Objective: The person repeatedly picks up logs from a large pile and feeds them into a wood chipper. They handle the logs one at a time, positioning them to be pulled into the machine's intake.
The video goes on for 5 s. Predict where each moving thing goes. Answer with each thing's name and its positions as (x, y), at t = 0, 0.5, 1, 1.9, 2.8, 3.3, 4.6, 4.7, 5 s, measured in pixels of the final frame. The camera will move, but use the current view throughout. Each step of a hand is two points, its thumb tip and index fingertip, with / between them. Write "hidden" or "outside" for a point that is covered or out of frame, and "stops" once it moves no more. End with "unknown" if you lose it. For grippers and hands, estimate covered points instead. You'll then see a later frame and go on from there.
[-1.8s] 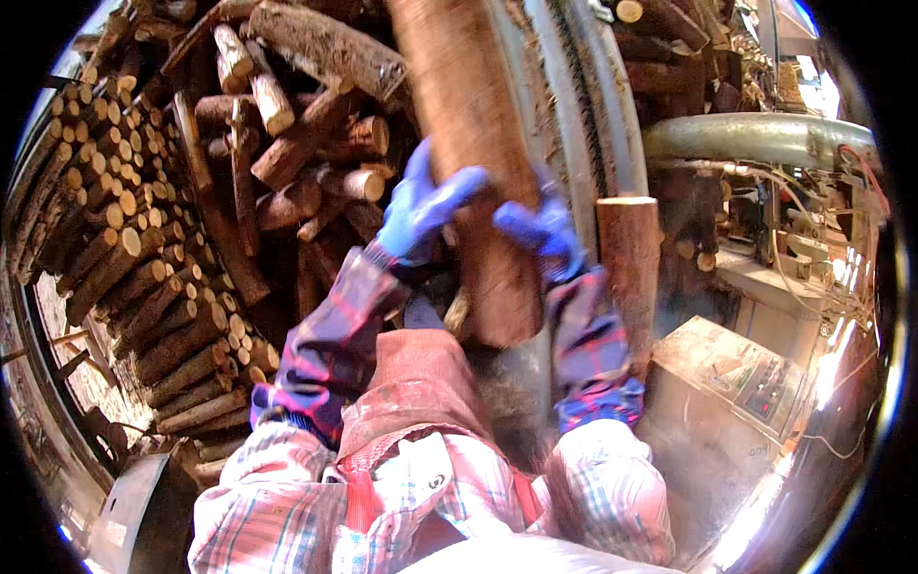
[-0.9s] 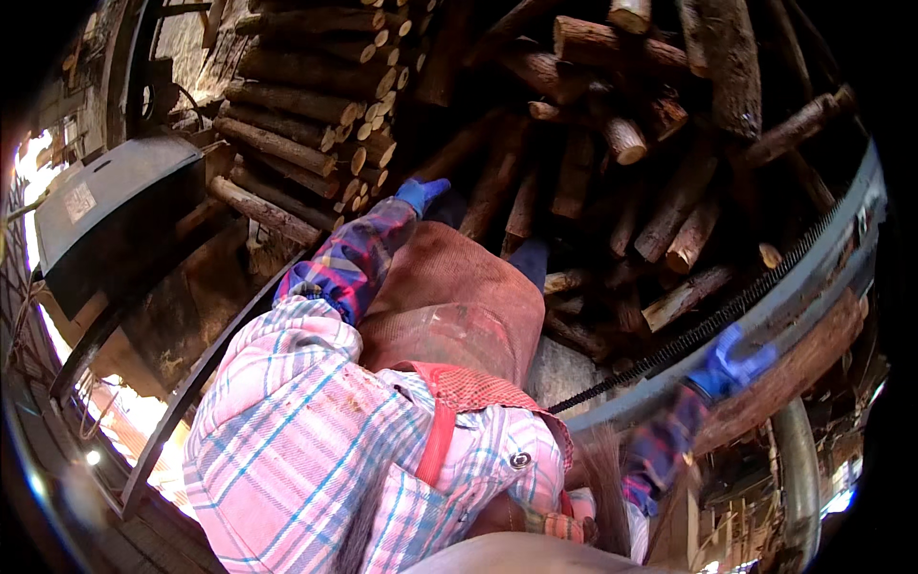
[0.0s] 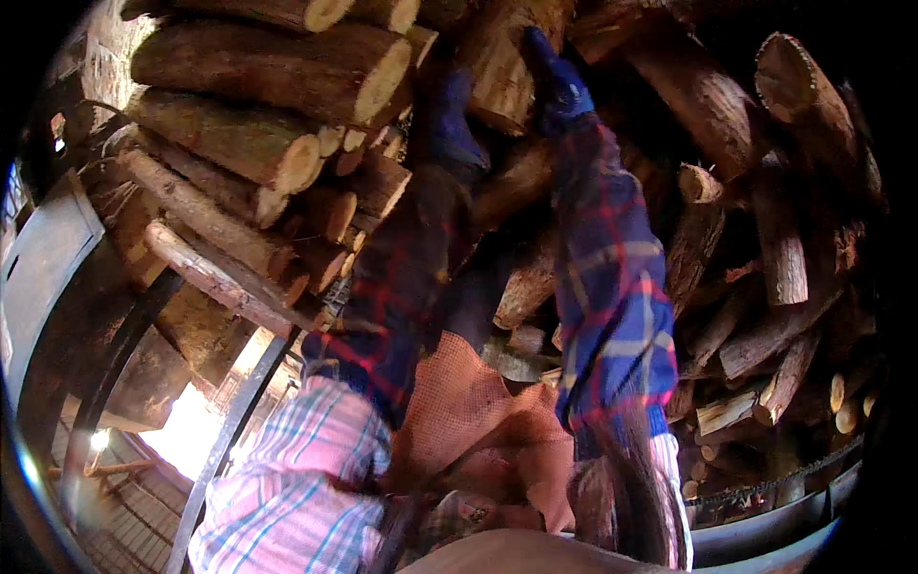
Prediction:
thick orange-brown log: (505, 60) (541, 369) hidden outside stops
thick log with orange-flecked bark: (534, 273) (534, 273) (534, 273) (534, 273) (602, 255) (506, 401) hidden hidden hidden
left hand: (447, 78)/(467, 68) (503, 261)/(537, 271) unknown
right hand: (523, 62)/(543, 54) (539, 450)/(552, 388) unknown

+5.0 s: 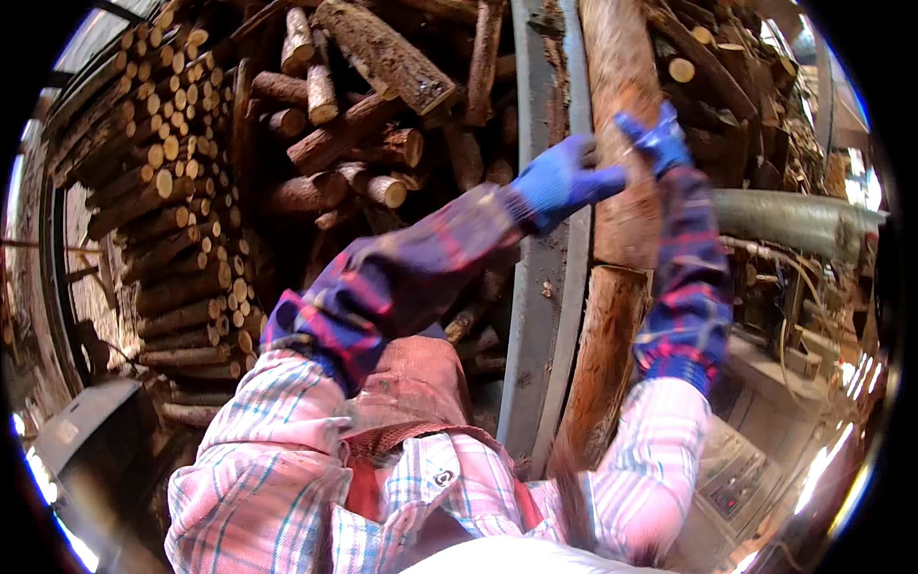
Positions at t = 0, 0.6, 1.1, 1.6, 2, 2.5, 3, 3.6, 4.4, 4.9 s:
thick log with orange-flecked bark: (627, 129) (610, 327) stops
log with pale stripped side: (304, 284) (304, 284) (331, 293) (322, 298) (345, 288) (360, 314) (636, 118) (677, 156) hidden hidden
left hand: (612, 176)/(591, 153) (292, 342)/(295, 348) (312, 338)/(309, 336) (295, 329)/(308, 329) (334, 291)/(323, 293) (337, 288)/(345, 283) (533, 112)/(506, 84) (349, 304)/(337, 306) (285, 284)/(283, 284) (308, 291)/(299, 294)
right hand: (639, 118)/(650, 99) (475, 208)/(499, 184) (384, 316)/(390, 315) (348, 274)/(342, 283) (362, 284)/(358, 295) (363, 304)/(369, 303) (642, 73)/(633, 60) (671, 134)/(684, 133) (323, 262)/(326, 262) (301, 269)/(300, 269)

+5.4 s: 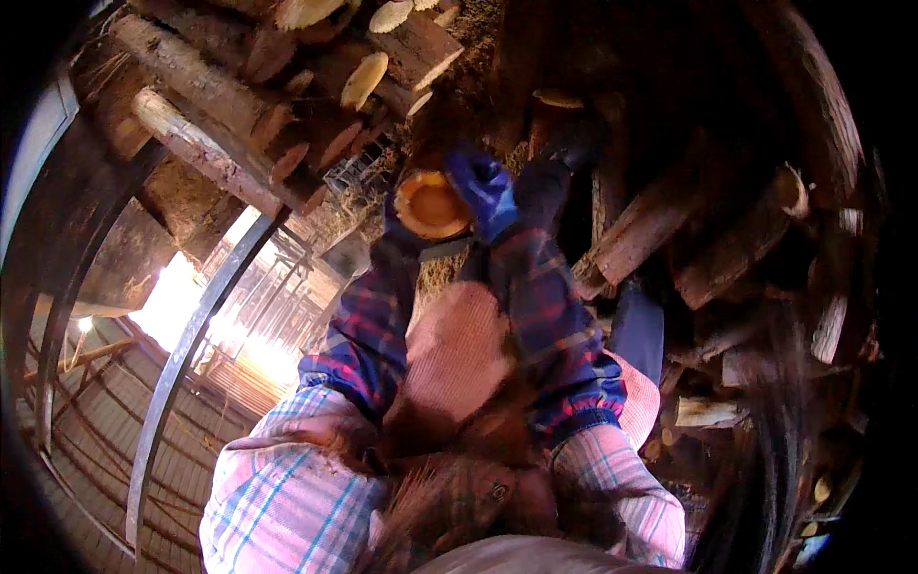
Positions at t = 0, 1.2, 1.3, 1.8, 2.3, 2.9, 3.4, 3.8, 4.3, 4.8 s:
rough dark brown log: (435, 187) outside outside hidden (781, 532) (554, 560) stops
thick reddish knotted log: (818, 100) (818, 100) (818, 100) (818, 100) (818, 100) (818, 100) (818, 100) (818, 100) (658, 86) (570, 101)
right hand: (457, 172)/(455, 161) outside outside unknown

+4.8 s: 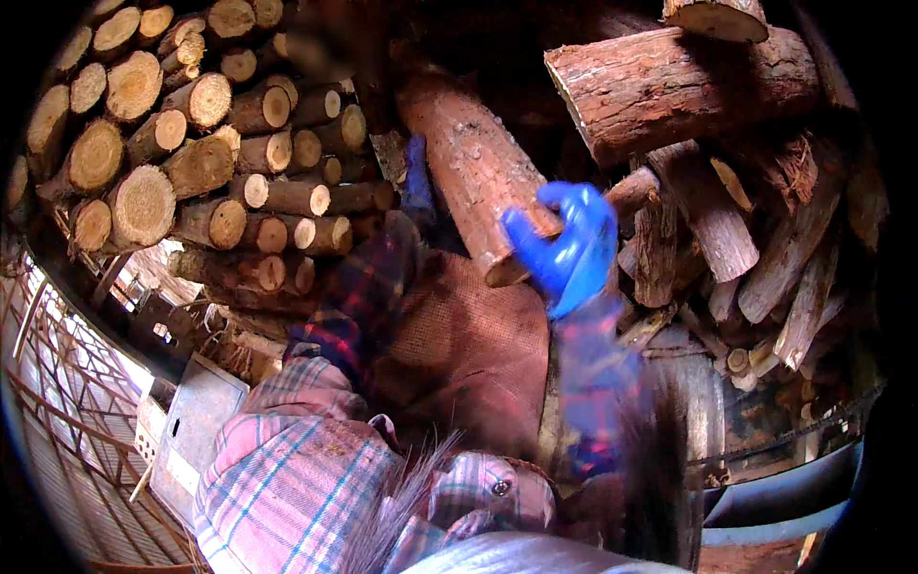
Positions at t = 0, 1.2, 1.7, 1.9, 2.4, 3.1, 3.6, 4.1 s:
thick reddish knotted log: (476, 172) (447, 129) (466, 139) (475, 149) (469, 140) (648, 466) (774, 560) (781, 405)
left hand: (417, 133)/(465, 124) (419, 136)/(458, 123) (430, 141)/(459, 120) (433, 146)/(464, 125) (437, 152)/(471, 134) (515, 478)/(563, 429) (745, 563)/(742, 548) (710, 317)/(701, 309)
right hand: (515, 216)/(543, 185) (436, 94)/(480, 74) (464, 91)/(461, 69) (462, 94)/(457, 72) (471, 110)/(490, 110) (703, 428)/(718, 350) (758, 561)/(778, 549) (763, 459)/(769, 448)

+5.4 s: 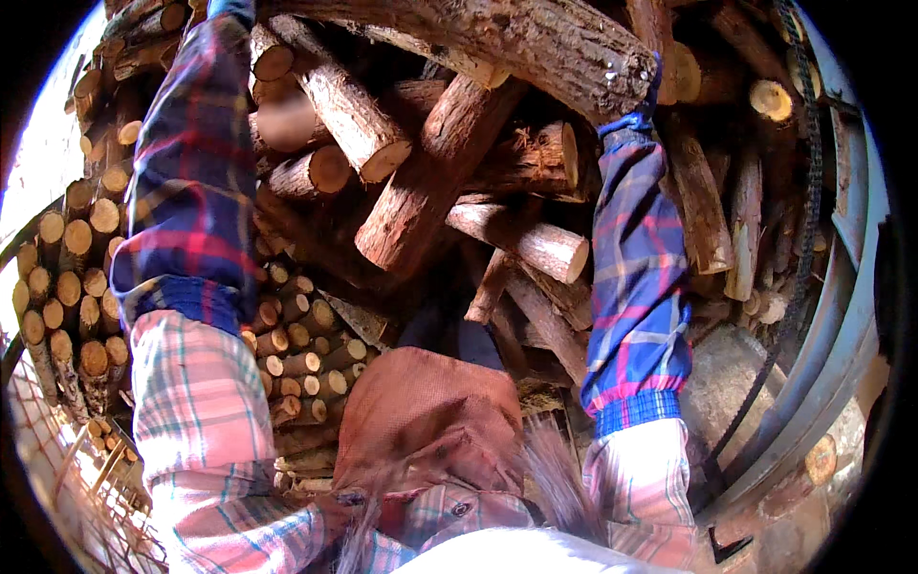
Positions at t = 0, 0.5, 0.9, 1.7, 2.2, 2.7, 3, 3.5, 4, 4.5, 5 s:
thick grey-barked log: (473, 29) (635, 483) hidden (793, 515) (793, 515) (793, 515) (793, 515) (793, 515) (793, 515) hidden hidden
straight reddish-brown log: (438, 165) (438, 165) (438, 165) (438, 165) (438, 165) (483, 191) (520, 334) (545, 410) hidden (815, 487) (815, 487)
log with frayed reddish bark: (524, 158) (524, 158) (524, 158) (524, 158) (524, 158) (524, 158) (524, 158) (524, 158) (524, 158) (524, 158) (503, 175)
left hand: outside (333, 204)/(339, 196) unknown
right hand: (628, 62)/(589, 49) (722, 444)/(715, 408) unknown

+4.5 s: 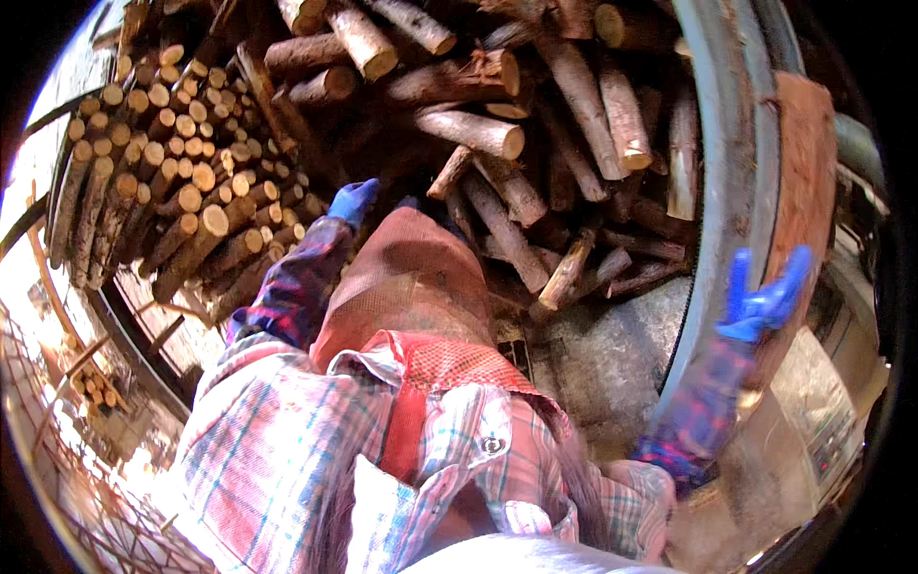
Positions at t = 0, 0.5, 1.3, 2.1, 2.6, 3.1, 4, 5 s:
log with frayed reddish bark: (452, 79) (465, 94) (399, 173) (846, 212) (785, 311) (725, 372) hidden hidden
left hand: (372, 183)/(377, 190) (407, 150)/(423, 163) (380, 176)/(383, 171) (841, 217)/(831, 188) (474, 201)/(468, 195) (413, 205)/(409, 217) (420, 244)/(416, 244) (466, 293)/(462, 285)
right hand: (731, 243)/(789, 239) (533, 66)/(541, 66) (397, 129)/(388, 135) unknown

